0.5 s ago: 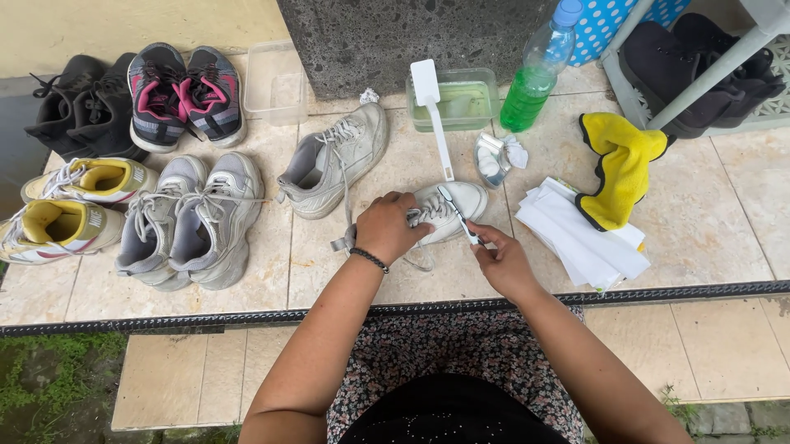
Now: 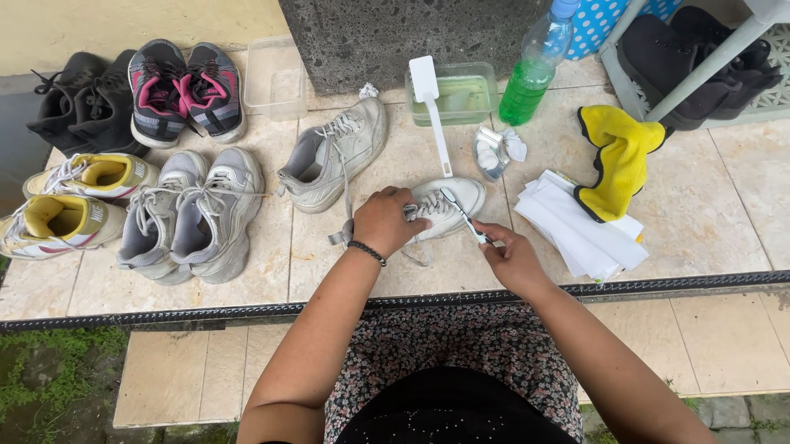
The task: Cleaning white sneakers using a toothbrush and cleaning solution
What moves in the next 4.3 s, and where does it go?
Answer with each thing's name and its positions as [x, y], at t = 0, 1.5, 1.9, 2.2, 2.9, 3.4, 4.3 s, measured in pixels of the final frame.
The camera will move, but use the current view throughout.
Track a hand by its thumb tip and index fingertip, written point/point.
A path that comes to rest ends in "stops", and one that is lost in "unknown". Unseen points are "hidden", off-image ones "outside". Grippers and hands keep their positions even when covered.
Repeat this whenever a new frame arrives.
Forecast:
white toothbrush: [464, 217] [473, 197] [467, 195] [501, 206] [472, 201] [478, 230] [472, 233]
right hand: [486, 244]/[477, 225] [504, 209]/[488, 198] [494, 207]/[479, 197] [536, 221]/[522, 207] [498, 219]/[486, 204] [496, 261]/[489, 240] [476, 270]/[475, 247]

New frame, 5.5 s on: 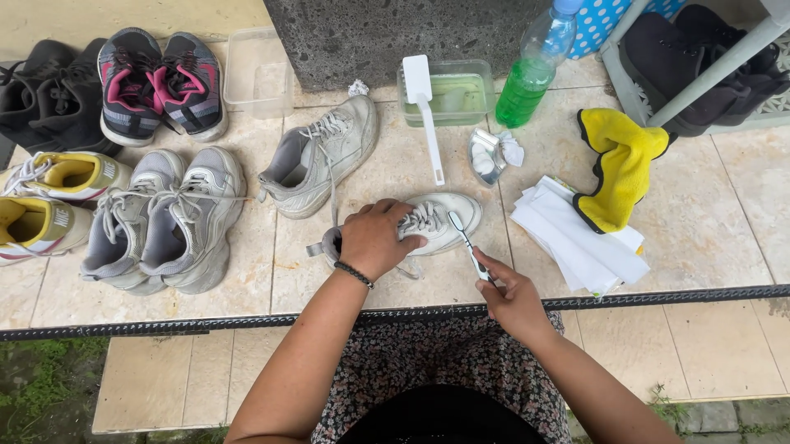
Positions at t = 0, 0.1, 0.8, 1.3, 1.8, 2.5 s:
white toothbrush: [469, 247] [471, 240] [479, 254] [440, 243] [427, 247] [458, 285]
white sneaker: [409, 227] [408, 226] [397, 239] [397, 254] stops
white long-handled brush: [426, 116] [426, 116] [426, 116] [406, 115] stops
left hand: [419, 239]/[410, 210] [419, 239]/[410, 209] [388, 242]/[387, 207] [399, 247]/[402, 211] [395, 245]/[411, 231] [399, 245]/[405, 228]
right hand: [482, 284]/[476, 249] [486, 276]/[480, 243] [483, 285]/[483, 253] [445, 273]/[444, 240] [430, 290]/[432, 251] [469, 324]/[467, 286]

